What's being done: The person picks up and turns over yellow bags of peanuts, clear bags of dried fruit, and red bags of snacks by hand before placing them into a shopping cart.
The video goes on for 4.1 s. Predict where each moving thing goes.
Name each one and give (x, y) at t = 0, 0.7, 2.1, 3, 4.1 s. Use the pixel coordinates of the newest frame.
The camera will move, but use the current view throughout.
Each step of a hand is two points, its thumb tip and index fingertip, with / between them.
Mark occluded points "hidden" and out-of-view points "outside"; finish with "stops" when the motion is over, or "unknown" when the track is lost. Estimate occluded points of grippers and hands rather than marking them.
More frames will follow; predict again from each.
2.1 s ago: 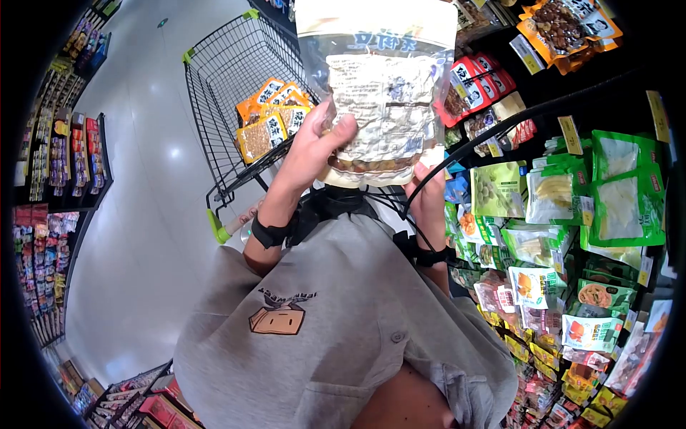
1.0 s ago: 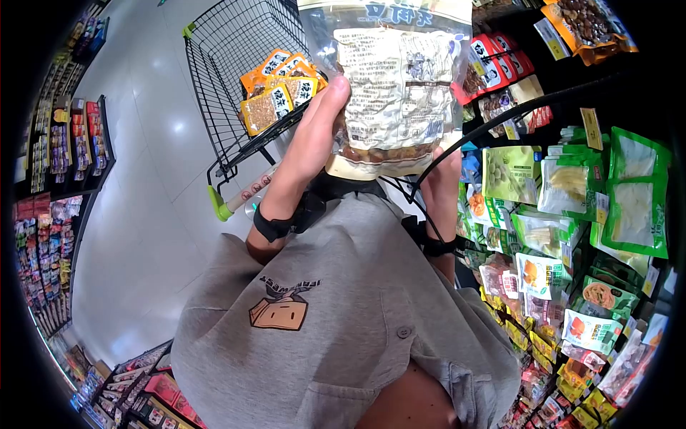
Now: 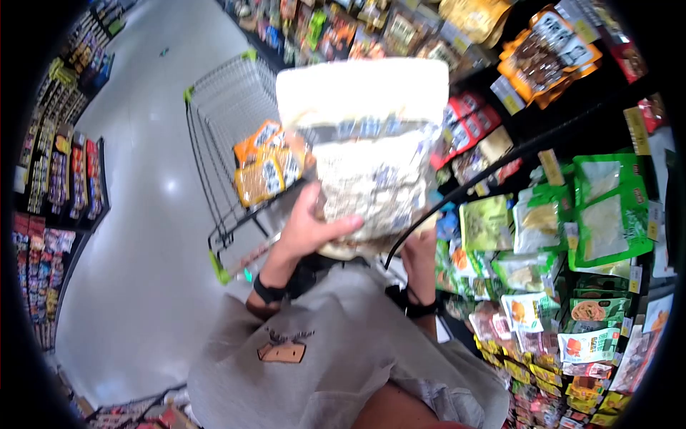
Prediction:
clear bag of dried fruit: (364, 157) (362, 149) (331, 156) (336, 159) (303, 149)
left hand: (358, 217)/(349, 177) (354, 196)/(349, 160) (318, 202)/(317, 168) (321, 208)/(322, 175) (306, 188)/(301, 164)
right hand: (400, 229)/(415, 196) (398, 216)/(402, 188) (374, 221)/(391, 182) (401, 211)/(397, 189) (416, 191)/(423, 172)

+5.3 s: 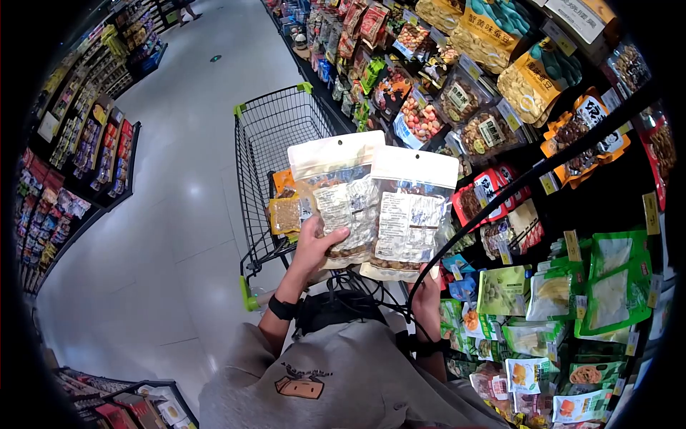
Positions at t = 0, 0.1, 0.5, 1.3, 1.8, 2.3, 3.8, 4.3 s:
clear bag of dried fruit: (337, 199) (330, 200) (326, 193) (372, 213) (371, 228) (389, 269) (305, 288) (301, 278)
clear bag of dried fruit: (409, 214) (406, 213) (401, 201) (411, 221) (416, 232) (442, 276) (448, 365) (443, 365)
left hand: (346, 227)/(340, 212) (342, 228)/(336, 213) (342, 240)/(315, 208) (348, 233)/(353, 235) (354, 254)/(355, 245) (364, 301)/(367, 281) (294, 297)/(300, 282) (295, 297)/(297, 276)
right hand: (423, 263)/(424, 249) (419, 261)/(422, 247) (401, 257)/(417, 233) (400, 262)/(408, 239) (394, 272)/(402, 255) (409, 314)/(424, 292) (429, 397)/(439, 378) (426, 399)/(434, 376)

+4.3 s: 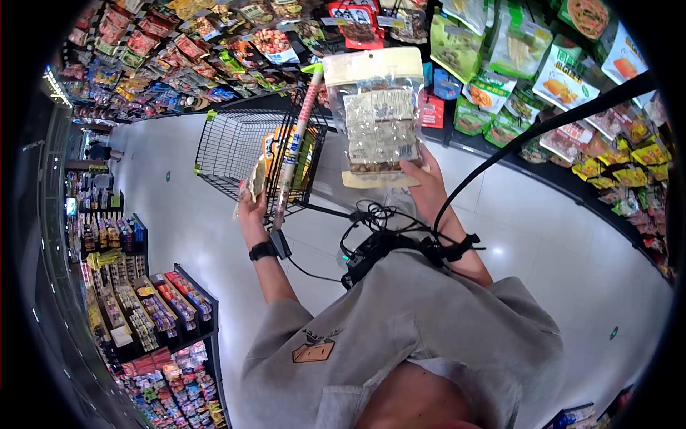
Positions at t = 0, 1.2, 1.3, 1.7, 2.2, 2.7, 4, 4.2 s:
clear bag of dried fruit: (376, 118) (390, 115) (390, 115) (391, 126) (401, 126) stops
left hand: (261, 197)/(254, 186) (353, 132)/(374, 133) (354, 134)/(373, 135) (347, 146)/(368, 142) (387, 163)/(386, 145) (393, 166)/(386, 143) (362, 155)/(369, 150) (361, 159)/(368, 151)
right hand: (405, 160)/(402, 138) (440, 152)/(426, 138) (442, 156)/(424, 140) (439, 164)/(424, 148) (439, 166)/(427, 148) (445, 162)/(428, 144) (446, 168)/(430, 150) (445, 169)/(429, 151)

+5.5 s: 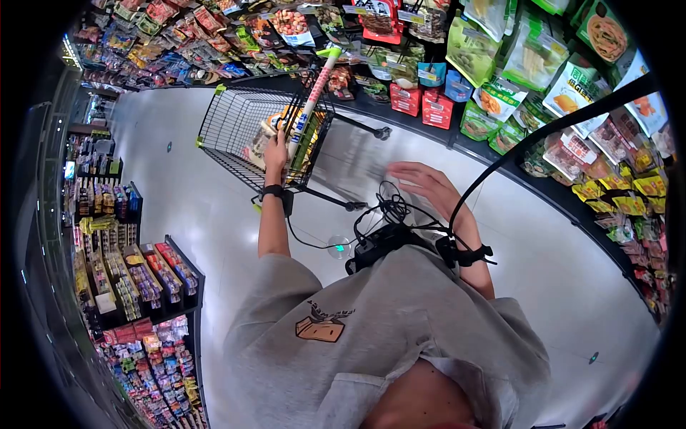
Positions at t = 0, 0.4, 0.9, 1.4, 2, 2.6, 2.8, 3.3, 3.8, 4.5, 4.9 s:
bunch of clear dried fruit bags: hidden hidden (415, 6) (415, 6) (418, 10) (413, 35) (415, 48) (405, 84) (448, 64) (547, 126) (522, 138)
left hand: (281, 129)/(278, 131) (296, 116)/(300, 114) outside outside (418, 3)/(420, 1) (409, 20)/(406, 20) (411, 36)/(412, 32) (402, 68)/(404, 66) (435, 38)/(422, 34) (553, 109)/(548, 103) (594, 165)/(594, 142)
right hand: (418, 172)/(398, 163) (439, 142)/(418, 135) (452, 72)/(436, 67) (473, 30)/(460, 33) (459, 27)/(450, 26) (434, 41)/(425, 42) (444, 42)/(434, 42) (472, 84)/(461, 82) (492, 128)/(492, 108) (504, 127)/(553, 127) (547, 149)/(543, 140)

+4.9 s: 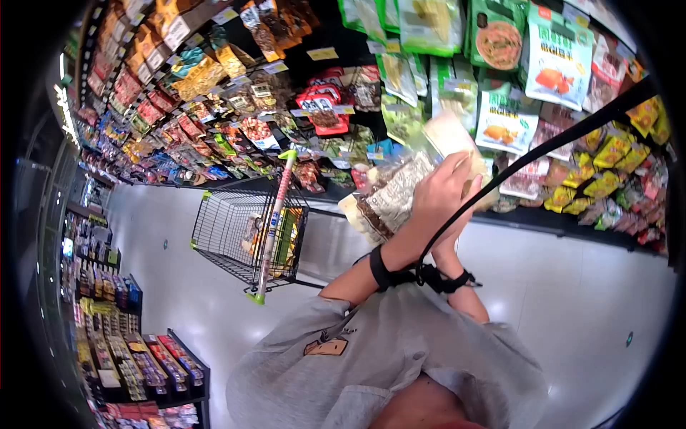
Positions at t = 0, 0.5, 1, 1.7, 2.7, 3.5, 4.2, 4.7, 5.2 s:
bunch of clear dried fruit bags: (405, 188) (401, 208) (379, 228) (374, 196) (372, 199) (358, 211) (319, 197) (221, 196) (229, 229)
left hand: (477, 177)/(471, 158) (377, 235)/(369, 174) (356, 242)/(365, 230) (334, 198)/(352, 198) (317, 200)/(327, 211) (331, 226)/(337, 241) (329, 219)/(306, 206) (213, 203)/(224, 202) (239, 235)/(235, 224)
right hand: (448, 185)/(446, 179) (434, 184)/(419, 183) (408, 195)/(403, 187) (397, 210)/(402, 197) (416, 207)/(417, 192) (385, 208)/(381, 197) (334, 189)/(339, 186) (296, 165)/(296, 161) (307, 150)/(303, 156)

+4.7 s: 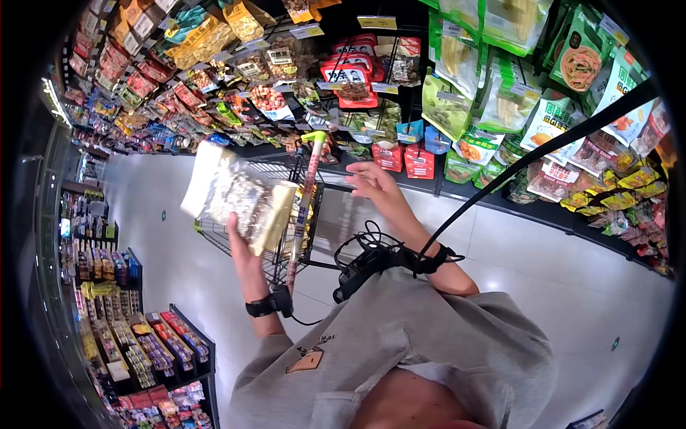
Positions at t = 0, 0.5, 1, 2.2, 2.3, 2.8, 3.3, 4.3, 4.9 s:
bunch of clear dried fruit bags: (240, 199) (242, 219) (256, 200) hidden hidden hidden hidden hidden hidden
left hand: (232, 213)/(243, 204) (254, 226)/(249, 213) (266, 192)/(266, 193) (353, 66)/(359, 48) (351, 73)/(359, 54) (353, 72)/(356, 53) (350, 70)/(355, 64) stops
right hand: (354, 178)/(349, 168) (362, 152)/(354, 157) (373, 158)/(365, 161) (433, 94)/(428, 97) (443, 95)/(437, 98) (456, 98)/(451, 102) (438, 87)/(433, 92) (446, 106)/(445, 112) (435, 102)/(433, 110)

